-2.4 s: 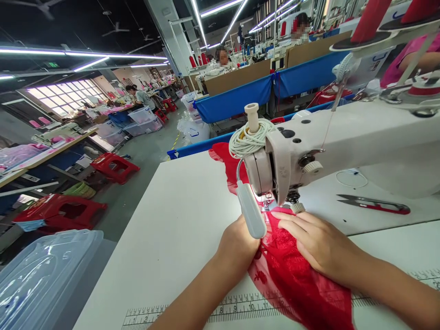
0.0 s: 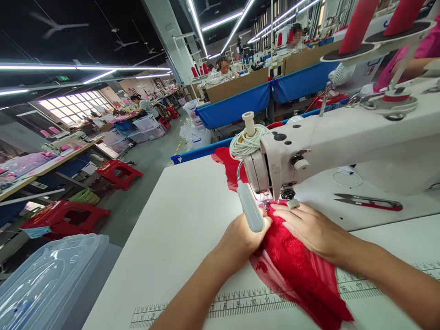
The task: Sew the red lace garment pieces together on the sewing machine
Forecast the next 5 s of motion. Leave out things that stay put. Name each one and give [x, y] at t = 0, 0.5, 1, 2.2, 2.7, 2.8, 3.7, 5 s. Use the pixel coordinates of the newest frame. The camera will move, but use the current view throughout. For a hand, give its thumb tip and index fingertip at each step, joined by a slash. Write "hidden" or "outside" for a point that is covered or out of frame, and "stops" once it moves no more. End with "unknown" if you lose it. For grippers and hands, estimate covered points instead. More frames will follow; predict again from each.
red lace garment piece: [294, 261] [297, 263] [298, 260] [301, 264] [302, 260] [302, 260] [294, 251] [295, 247]
left hand: [263, 222]/[270, 229] [283, 248]/[267, 237] [295, 276]/[274, 225] [287, 264]/[271, 243] [290, 264]/[277, 231] [293, 271]/[276, 230] [287, 259]/[270, 219] [293, 264]/[273, 221]
right hand: [289, 223]/[276, 224] [305, 243]/[290, 247] [305, 241]/[292, 243] [297, 231]/[278, 230] [300, 230]/[290, 237] [301, 230]/[289, 236] [291, 222]/[285, 227] [293, 223]/[285, 225]

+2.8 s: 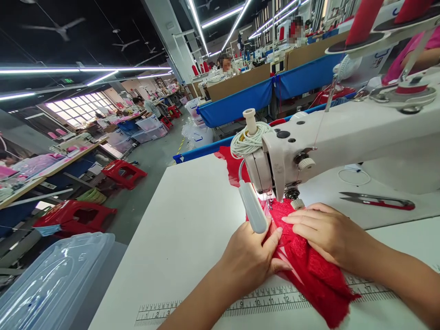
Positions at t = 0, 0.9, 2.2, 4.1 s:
red lace garment piece: [307, 261] [299, 253] [300, 248] [299, 242]
sheer red garment piece: hidden [327, 328] [327, 328] outside
left hand: [298, 273]/[280, 230] [291, 260]/[274, 219] [298, 265]/[276, 221] [295, 256]/[273, 229]
right hand: [305, 230]/[293, 237] [295, 222]/[288, 227] [297, 223]/[289, 226] outside

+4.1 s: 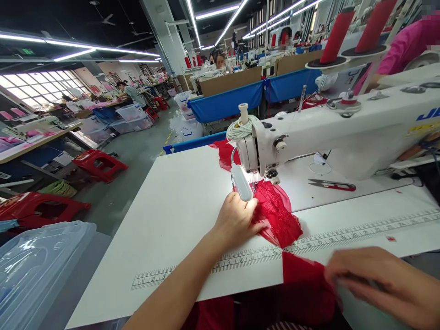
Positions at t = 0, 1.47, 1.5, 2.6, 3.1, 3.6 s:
red lace garment piece: [275, 213] [266, 208] [267, 209] [269, 193] [272, 189] [272, 188]
sheer red garment piece: [306, 284] [303, 247] stops
left hand: [271, 222]/[256, 206] [266, 220]/[259, 225] [265, 219]/[259, 224] [247, 196]/[241, 198] [259, 202]/[244, 202] [256, 198]/[250, 203]
right hand: [346, 274]/[326, 273] [273, 204]/[275, 210] [272, 204]/[277, 211] [282, 187]/[273, 182] [287, 181]/[279, 177] [285, 181]/[277, 177]

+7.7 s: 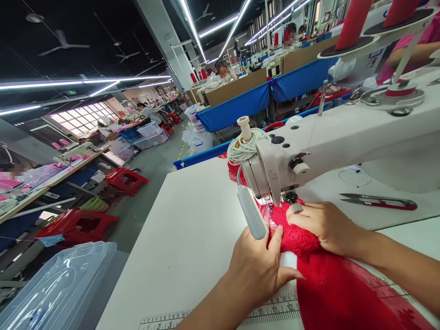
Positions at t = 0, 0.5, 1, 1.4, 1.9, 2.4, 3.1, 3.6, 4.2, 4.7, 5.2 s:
red lace garment piece: [290, 231] [289, 231] [289, 231] [288, 230] [287, 229] [288, 229] [284, 224] [281, 220] [283, 224] [279, 223] [283, 225]
left hand: [312, 282]/[279, 228] [302, 270]/[276, 228] [298, 266]/[276, 222] [295, 263]/[277, 221] [290, 251]/[274, 222] [270, 236]/[287, 229] [259, 227]/[269, 230] [275, 241]/[280, 227] [272, 228]/[276, 239] [278, 246]/[278, 245] [279, 249]/[279, 251]
right hand: [299, 221]/[298, 233] [298, 219]/[295, 229] [304, 217]/[286, 222] [306, 215]/[289, 224] unknown

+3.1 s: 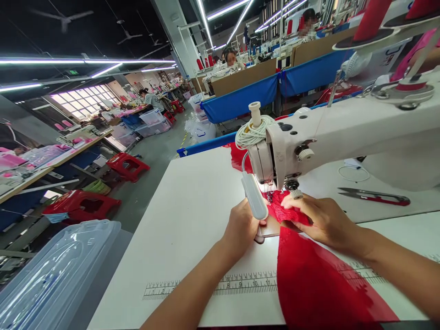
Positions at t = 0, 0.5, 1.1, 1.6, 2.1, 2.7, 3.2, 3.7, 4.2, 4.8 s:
red lace garment piece: [282, 210] [280, 206] [281, 210] [278, 208] [281, 211] [281, 202] [283, 199] [285, 200] [284, 213] [284, 213]
left hand: [258, 211]/[267, 214] [273, 224]/[278, 212] [270, 212]/[273, 223] [275, 228]/[275, 227] [276, 231]/[275, 233] [263, 206]/[257, 213] [272, 215]/[262, 211] [268, 210]/[265, 219] [268, 217]/[273, 219] [266, 222]/[277, 217]
right hand: [291, 213]/[284, 207] [293, 216]/[292, 222] [298, 208]/[290, 209] [292, 215]/[284, 216] [301, 217]/[281, 213] [295, 202]/[297, 208] [310, 192]/[305, 193] unknown

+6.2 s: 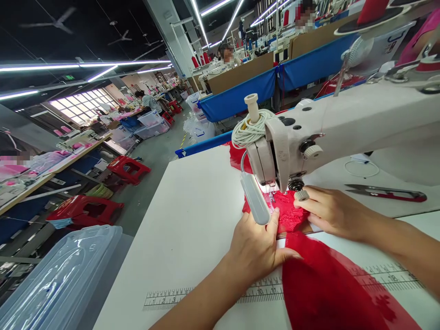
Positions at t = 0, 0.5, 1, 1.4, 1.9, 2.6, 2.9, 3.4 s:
red lace garment piece: [286, 212] [285, 210] [278, 201] [279, 205] [278, 204] [283, 208] stops
left hand: [308, 260]/[277, 211] [278, 226]/[274, 217] [269, 212]/[279, 211] [273, 218]/[280, 216] [274, 217]/[280, 219] [304, 249]/[288, 224] [319, 268]/[287, 223] [314, 261]/[283, 216]
right hand: [311, 207]/[302, 215] [303, 210]/[298, 208] [292, 210]/[288, 214] [291, 214]/[289, 215] [290, 218]/[288, 218] [304, 209]/[309, 221] [302, 210]/[308, 219] [310, 205]/[304, 215]

